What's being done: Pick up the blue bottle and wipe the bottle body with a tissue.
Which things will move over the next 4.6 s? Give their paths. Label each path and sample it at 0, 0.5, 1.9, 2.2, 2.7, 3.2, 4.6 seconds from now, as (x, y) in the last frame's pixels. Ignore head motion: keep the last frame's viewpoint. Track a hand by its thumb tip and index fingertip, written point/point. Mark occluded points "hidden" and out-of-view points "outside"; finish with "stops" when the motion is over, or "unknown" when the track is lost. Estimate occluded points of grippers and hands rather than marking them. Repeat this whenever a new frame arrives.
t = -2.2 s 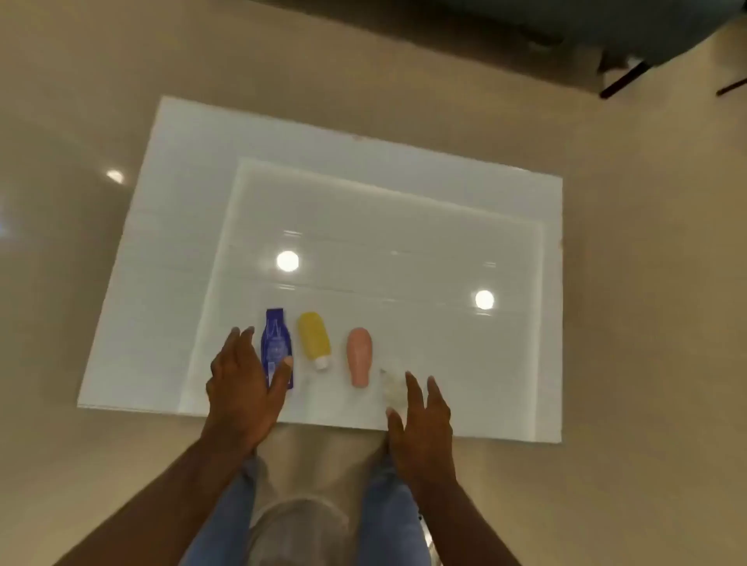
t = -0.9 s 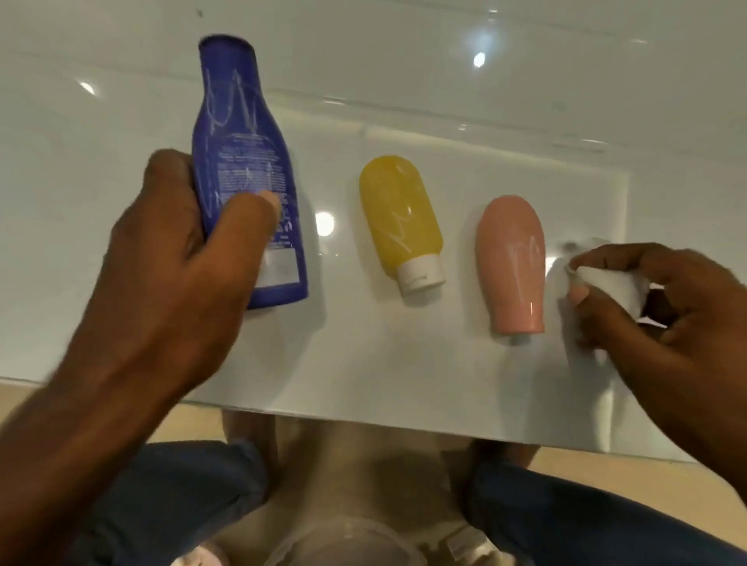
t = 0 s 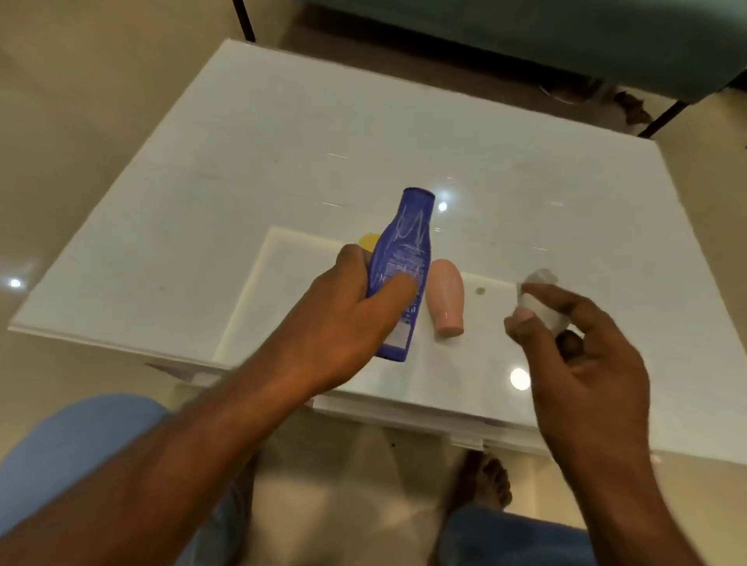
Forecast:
blue lotion bottle: (404, 271) (416, 283) (430, 265) (437, 295) (437, 293) (436, 306) (505, 253)
white tissue: (540, 303) (570, 310) (415, 297) (486, 245) (511, 254) (470, 263) (437, 298)
left hand: (407, 274)/(389, 264) (428, 284)/(419, 282) (368, 212)/(467, 260) (392, 240)/(464, 283) (407, 245)/(450, 285) (415, 252)/(447, 302) (404, 252)/(486, 305)
right hand: (522, 314)/(535, 288) (582, 300)/(573, 285) (427, 322)/(407, 304) (495, 248)/(502, 231) (513, 258)/(514, 241) (474, 274)/(473, 241) (446, 299)/(438, 286)

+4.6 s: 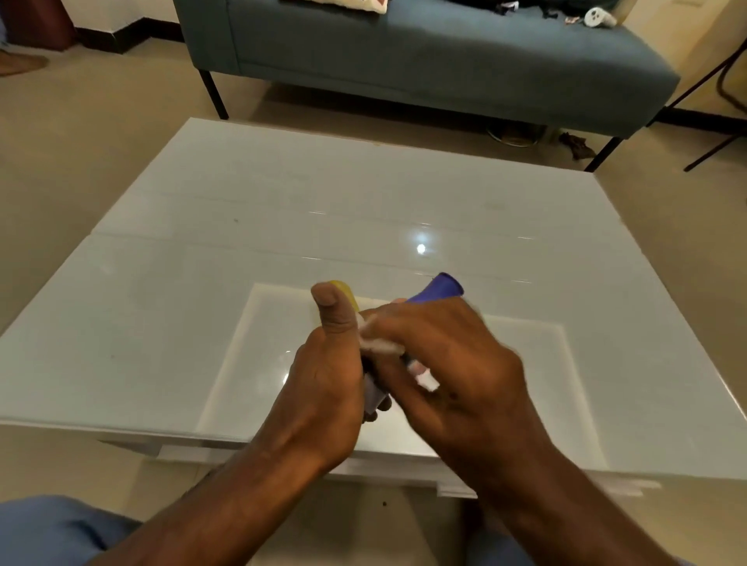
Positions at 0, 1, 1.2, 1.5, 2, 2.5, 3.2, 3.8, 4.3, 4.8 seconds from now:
blue lotion bottle: (432, 292) (381, 329) (366, 316) (370, 317) (371, 317) (375, 331) (392, 344) (402, 350) (388, 340) (397, 351)
white tissue: (378, 342) (406, 306) (350, 393) (388, 327) (387, 357) (369, 378) (438, 290) (448, 280) (407, 316) (435, 287)
left hand: (326, 300)/(427, 344) (294, 273)/(399, 309) (304, 265)/(378, 301) (351, 292)/(387, 312) (363, 298)/(389, 316) (371, 310)/(394, 333) (390, 318)/(435, 358) (407, 314)/(430, 347) (370, 301)/(396, 311) (383, 310)/(415, 330)
right hand: (387, 342)/(379, 330) (412, 322)/(422, 298) (352, 398)/(351, 369) (402, 343)/(403, 316) (397, 367)/(402, 353) (382, 390)/(386, 373) (445, 304)/(451, 287) (459, 285)/(462, 268) (420, 329)/(419, 307) (451, 301)/(447, 278)

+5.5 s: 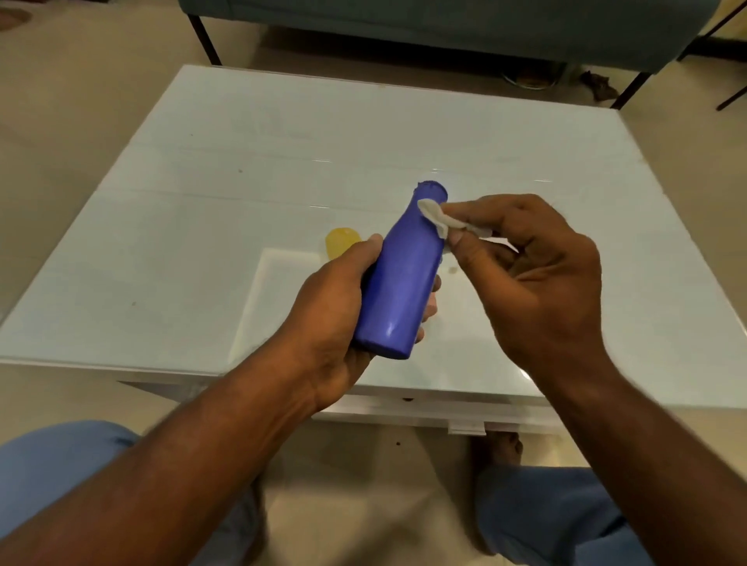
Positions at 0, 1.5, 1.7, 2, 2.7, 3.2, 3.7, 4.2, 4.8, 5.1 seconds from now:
blue lotion bottle: (404, 271) (381, 258) (359, 248) (362, 247) (389, 273) (395, 252) (395, 282) (368, 265) (392, 293) (361, 264)
white tissue: (442, 219) (401, 262) (365, 309) (360, 315) (399, 257) (384, 284) (429, 242) (369, 321) (418, 247) (349, 329)
left hand: (383, 240)/(411, 258) (375, 219)/(393, 227) (351, 212)/(374, 223) (361, 212)/(382, 224) (378, 225)/(405, 244) (389, 227)/(410, 240) (411, 245)/(398, 213) (341, 212)/(372, 204) (393, 238)/(399, 218) (351, 213)/(352, 192)
right hand: (460, 235)/(457, 209) (421, 274)/(412, 247) (393, 311)/(377, 296) (388, 309)/(369, 296) (420, 267)/(413, 241) (409, 282)/(395, 266) (442, 247)/(441, 224) (383, 323)/(378, 299) (428, 259)/(425, 235) (376, 329)/(360, 314)

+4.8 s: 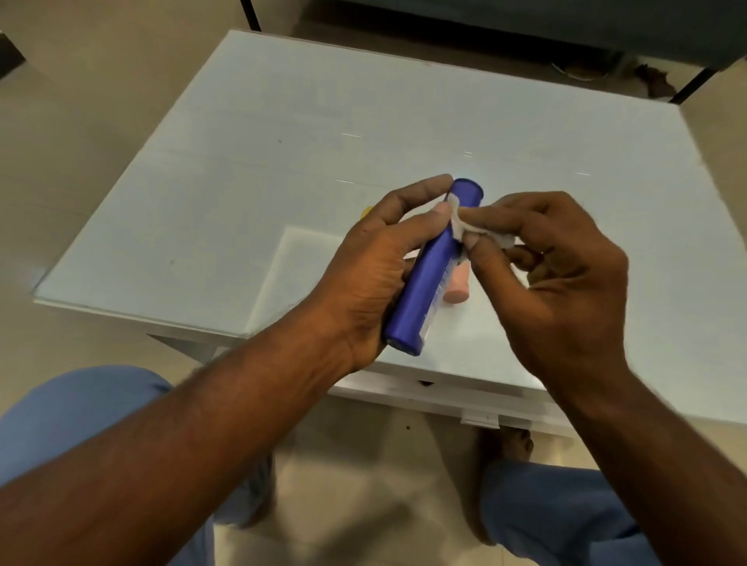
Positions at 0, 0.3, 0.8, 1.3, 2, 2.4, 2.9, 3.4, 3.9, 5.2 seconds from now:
blue lotion bottle: (431, 271) (401, 239) (432, 288) (417, 291) (373, 245) (379, 238) (376, 202) (432, 207) (448, 197) (478, 234)
white tissue: (465, 225) (387, 302) (479, 226) (463, 226) (412, 265) (426, 251) (438, 247) (533, 190) (538, 199) (551, 192)
left hand: (439, 214)/(446, 195) (399, 184)/(399, 164) (462, 231)/(465, 240) (440, 214)/(449, 235) (353, 164)/(365, 185) (353, 155)/(363, 186) (332, 160)/(334, 173) (383, 162)/(382, 185) (401, 174)/(411, 204) (436, 229)/(485, 292)
right hand: (473, 239)/(474, 213) (414, 304)/(399, 287) (484, 230)/(482, 213) (470, 231)/(469, 210) (431, 273)/(415, 257) (447, 259)/(434, 240) (442, 256)/(445, 240) (542, 200)/(536, 186) (552, 197)/(549, 184) (563, 191)/(567, 187)

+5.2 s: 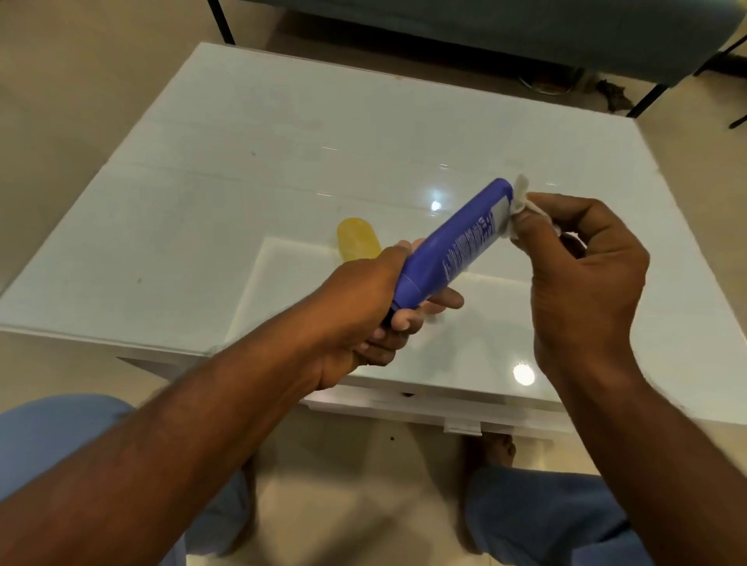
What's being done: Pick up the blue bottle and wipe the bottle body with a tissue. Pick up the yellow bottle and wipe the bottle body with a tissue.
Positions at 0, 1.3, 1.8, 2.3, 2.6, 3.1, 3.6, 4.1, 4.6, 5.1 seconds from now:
blue lotion bottle: (449, 250) (314, 186) (330, 288) (364, 300) (347, 266) (345, 236) stops
yellow bottle with white cap: (372, 260) (372, 260) (372, 260) (372, 260) (372, 260) (372, 260) (386, 282) (492, 322) (421, 272) (426, 301)
white tissue: (519, 207) (480, 222) (472, 225) (485, 222) (477, 222) (480, 225) (482, 227) (471, 250) (452, 251) (422, 255)
left hand: (410, 244)/(460, 306) (289, 120)/(265, 129) (334, 211)/(287, 189) (374, 321)/(332, 223) (339, 328)/(329, 225) (387, 307)/(367, 213) (376, 331)/(376, 255) (461, 365)/(448, 279) (389, 195)/(360, 222) (386, 201)/(397, 257)
right hand: (530, 205)/(534, 201) (487, 224)/(489, 220) (480, 229)/(477, 223) (492, 228)/(493, 218) (483, 226)/(487, 218) (489, 228)/(490, 218) (493, 227)/(491, 219) (476, 247)/(473, 245) (462, 255)/(454, 251) (437, 262)/(427, 245)

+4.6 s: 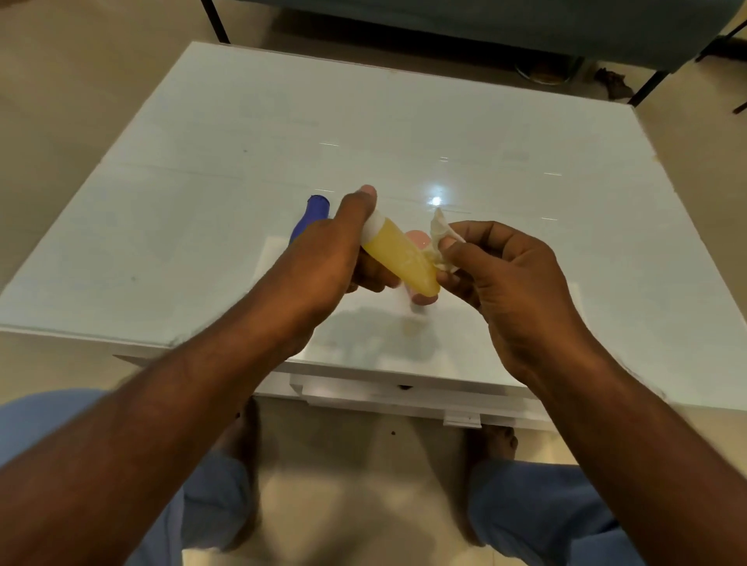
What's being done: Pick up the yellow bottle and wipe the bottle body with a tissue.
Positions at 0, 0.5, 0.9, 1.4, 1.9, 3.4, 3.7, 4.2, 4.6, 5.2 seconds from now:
yellow bottle with white cap: (398, 254) (400, 279) (391, 295) (395, 317) (389, 321) (405, 270) (393, 257) (393, 260) (429, 288) (416, 257)
white tissue: (440, 238) (407, 241) (411, 258) (399, 264) (401, 280) (442, 257) (454, 265) (455, 252) (472, 264) (485, 257)
left hand: (372, 182)/(349, 213) (369, 188)/(384, 245) (376, 188)/(403, 239) (396, 203)/(410, 254) (402, 199)/(405, 263) (345, 164)/(401, 203) (331, 157)/(391, 188) (331, 161)/(385, 192) (378, 185)/(415, 206) (352, 182)/(381, 207)
right hand: (449, 242)/(442, 239) (422, 248)/(412, 231) (430, 257)/(415, 241) (428, 264)/(413, 249) (422, 277)/(407, 270) (482, 218)/(449, 221) (495, 203)/(459, 218) (495, 202)/(462, 234) (475, 211)/(453, 225) (500, 214)/(461, 227)

